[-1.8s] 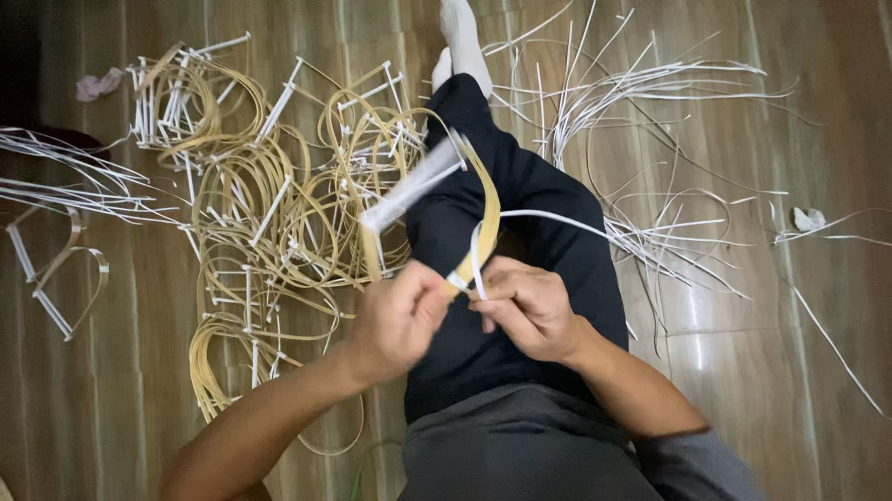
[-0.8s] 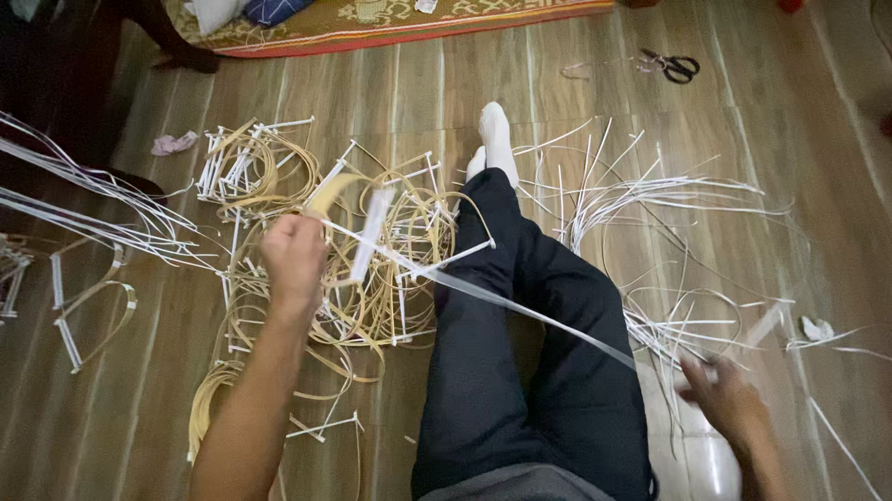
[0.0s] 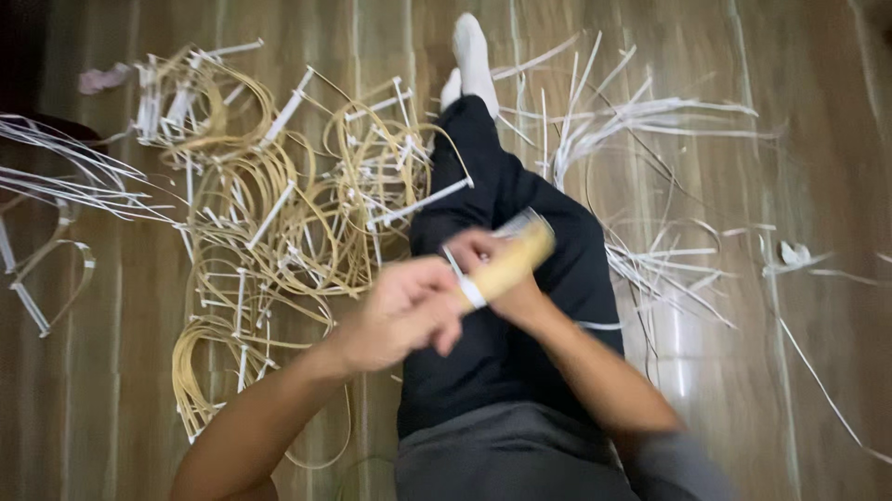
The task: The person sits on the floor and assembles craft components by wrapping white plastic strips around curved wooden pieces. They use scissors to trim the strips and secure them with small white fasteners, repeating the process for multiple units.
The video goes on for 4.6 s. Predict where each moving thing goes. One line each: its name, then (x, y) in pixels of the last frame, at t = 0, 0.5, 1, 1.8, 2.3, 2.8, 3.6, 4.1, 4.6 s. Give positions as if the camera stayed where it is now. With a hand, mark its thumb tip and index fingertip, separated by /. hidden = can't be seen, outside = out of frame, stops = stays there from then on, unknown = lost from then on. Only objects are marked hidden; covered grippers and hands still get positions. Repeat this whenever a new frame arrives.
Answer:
bundle of curved wooden pieces with white crossbars: (495, 271) (466, 260) (394, 202) (387, 172) (418, 204) (480, 255) (455, 245) (387, 184) (444, 231)
long white plastic strip: (537, 230) (557, 293) (478, 231) (486, 211) (464, 331) (522, 366) (444, 230) (464, 194) (485, 197)
left hand: (452, 293)/(454, 304) (440, 286)/(445, 298) (438, 268)/(431, 265) (357, 186)/(353, 201) (386, 228)/(389, 234) (444, 286)/(444, 297) (456, 289)/(464, 292) (433, 263)/(422, 260) (413, 266)/(415, 275)
right hand: (445, 246)/(440, 246) (444, 290)/(439, 247) (478, 292)/(476, 292) (500, 272)/(503, 257) (563, 317)/(582, 297) (454, 270)/(448, 275) (497, 294)/(499, 248) (482, 291)/(476, 297) (462, 277)/(463, 284)

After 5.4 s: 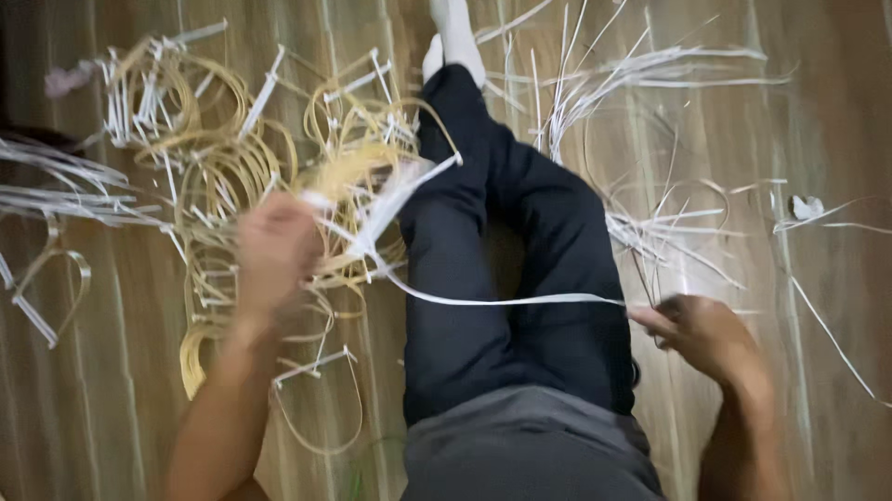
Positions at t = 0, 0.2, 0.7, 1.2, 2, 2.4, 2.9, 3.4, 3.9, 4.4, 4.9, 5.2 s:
bundle of curved wooden pieces with white crossbars: (355, 188) (467, 256) (457, 263) (452, 251) (435, 258) (443, 256) (446, 249) (437, 244) (456, 250) (456, 254) (459, 251) (445, 242)
long white plastic strip: (474, 302) (508, 303) (517, 348) (549, 280) (429, 200) (437, 188) (455, 174) (559, 237) (504, 149) (437, 218) (413, 150) (468, 190)
left hand: (310, 214)/(314, 222) (439, 283)/(425, 290) (428, 278)/(431, 291) (427, 265)/(438, 281) (414, 259)/(428, 273) (411, 257)/(421, 275) (425, 256)/(437, 242) (438, 246)/(425, 236) (451, 258)/(436, 241) (455, 263)/(429, 237) (456, 263)/(443, 246) (447, 258)/(431, 242)
right hand: (633, 313)/(656, 319) (500, 316)/(499, 274) (434, 264)/(432, 274) (406, 227)/(399, 219) (450, 269)/(450, 266) (482, 257)/(480, 258) (454, 261)/(451, 262) (631, 228)/(633, 232) (489, 202)/(492, 181) (433, 225)/(420, 205) (452, 262)/(455, 198) (465, 276)/(461, 270)

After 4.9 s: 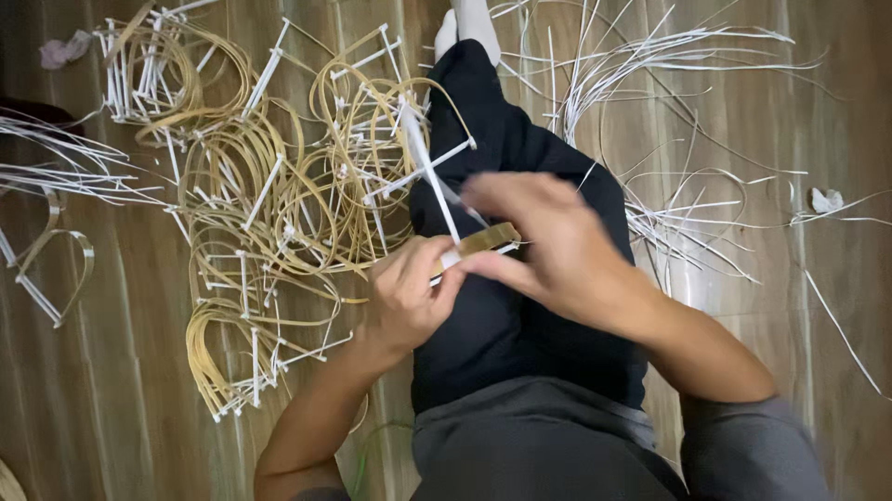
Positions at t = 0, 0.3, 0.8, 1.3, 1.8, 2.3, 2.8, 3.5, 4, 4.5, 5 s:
bundle of curved wooden pieces with white crossbars: (467, 250) (453, 241) (466, 258) (468, 260) (460, 262) (453, 242) (470, 271) (444, 265) (428, 240) (405, 241) (428, 242)
long white plastic strip: (421, 146) (477, 188) (484, 224) (486, 239) (466, 225) (431, 357) (388, 402) (445, 225) (569, 223) (500, 323) (467, 303)
left hand: (464, 263)/(451, 246) (454, 258)/(437, 240) (438, 266)/(433, 285) (442, 266)/(438, 284) (444, 279)/(438, 262) (429, 248)/(417, 231) (449, 277)/(443, 262) (440, 273)/(422, 252) (389, 245)/(369, 233) (407, 269)/(386, 262) (440, 275)/(427, 270)
right hand: (461, 268)/(466, 201) (474, 279)/(470, 273) (491, 309)/(485, 314) (455, 318)/(442, 320) (445, 301)/(446, 296) (459, 471)/(477, 462) (428, 278)/(397, 261) (470, 293)/(475, 274) (667, 211)/(691, 193) (519, 285)/(522, 251) (477, 321)/(477, 271)

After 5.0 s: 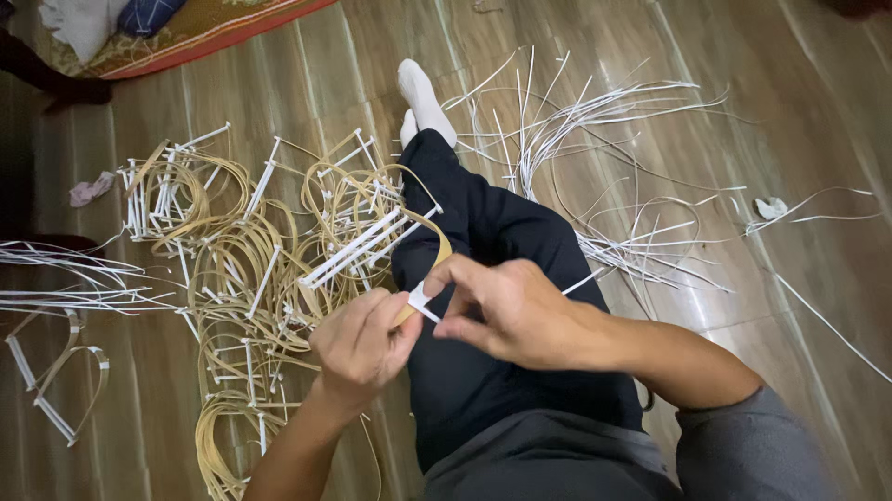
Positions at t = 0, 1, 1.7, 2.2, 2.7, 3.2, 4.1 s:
bundle of curved wooden pieces with white crossbars: (397, 271) (364, 294) (434, 296) (431, 289) stops
long white plastic strip: (435, 317) (497, 302) (666, 349) (583, 397) (545, 392) (534, 392) (525, 388)
left hand: (413, 301)/(398, 292) (344, 317)/(326, 304) (443, 299)/(430, 280) (418, 303)/(407, 286) stops
right hand: (445, 331)/(436, 285) (596, 150)/(595, 142) (448, 266)/(445, 246) (456, 298)/(453, 291) (456, 317)/(452, 309) (449, 308)/(456, 309) (448, 309)/(455, 306)

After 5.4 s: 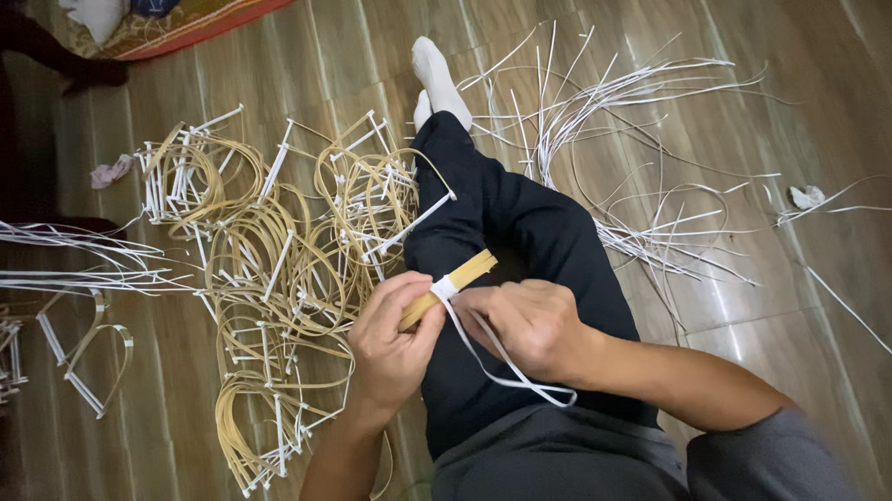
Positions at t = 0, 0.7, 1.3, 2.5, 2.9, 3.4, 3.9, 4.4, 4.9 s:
bundle of curved wooden pieces with white crossbars: (446, 287) (443, 294) (440, 314) (465, 303) (457, 303) (449, 298) (450, 297) (448, 298) (448, 306)
long white plastic strip: (537, 388) (526, 377) (500, 362) (471, 200) (484, 216) (596, 300) (571, 303) (532, 290) (472, 201)
left hand: (439, 304)/(425, 285) (440, 311)/(427, 292) (450, 317)/(439, 298) (446, 323)/(438, 305) (439, 321)/(453, 309) (416, 312)/(427, 296) (431, 315)/(429, 293) (448, 308)/(431, 284) (453, 315)/(434, 289)
right hand: (460, 308)/(465, 304) (461, 306)/(463, 291) (459, 292)/(447, 267) (494, 134)/(488, 143) (443, 275)/(430, 286) (481, 346)/(478, 339) (465, 340)/(456, 332) (475, 408)/(466, 405) (435, 284)/(420, 274)

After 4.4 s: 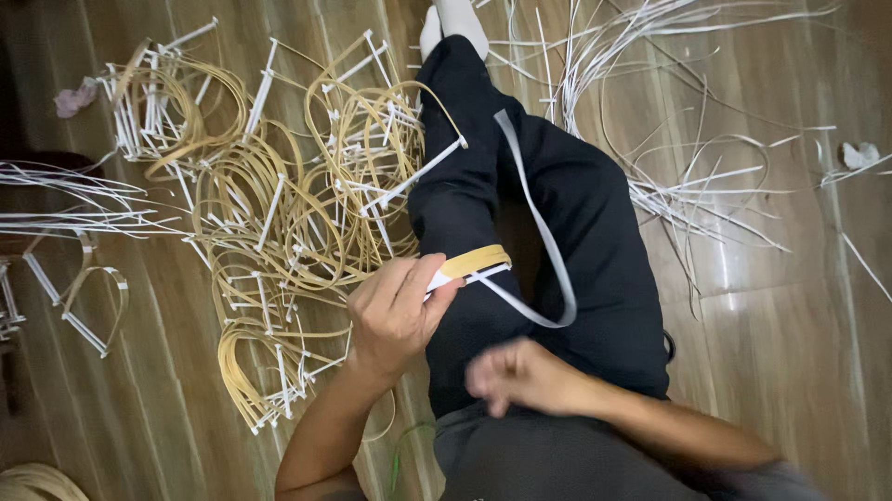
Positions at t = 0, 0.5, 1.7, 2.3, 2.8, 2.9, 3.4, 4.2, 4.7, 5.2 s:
bundle of curved wooden pieces with white crossbars: (457, 269) (457, 278) (442, 280) (451, 283) (449, 260) (445, 259) (454, 243) (437, 266) (432, 272) (431, 277)
long white plastic strip: (555, 264) (490, 153) (455, 229) (422, 245) (157, 378) (199, 402) (432, 208) (210, 445) (268, 415) (327, 431)
left hand: (457, 278)/(438, 254) (462, 286)/(442, 260) (438, 295)/(442, 292) (438, 309)/(434, 306) outside outside (237, 331)/(226, 333) (412, 266)/(403, 280) (402, 278)/(392, 290) (400, 283)/(395, 288)
right hand: (480, 371)/(471, 365) (442, 252)/(425, 237) (461, 289)/(449, 240) (459, 294)/(454, 270) (451, 239)/(443, 227) (451, 232)/(441, 220) (451, 205)/(446, 192) (437, 247)/(431, 229) (431, 260)/(426, 244) (424, 270)/(418, 255)

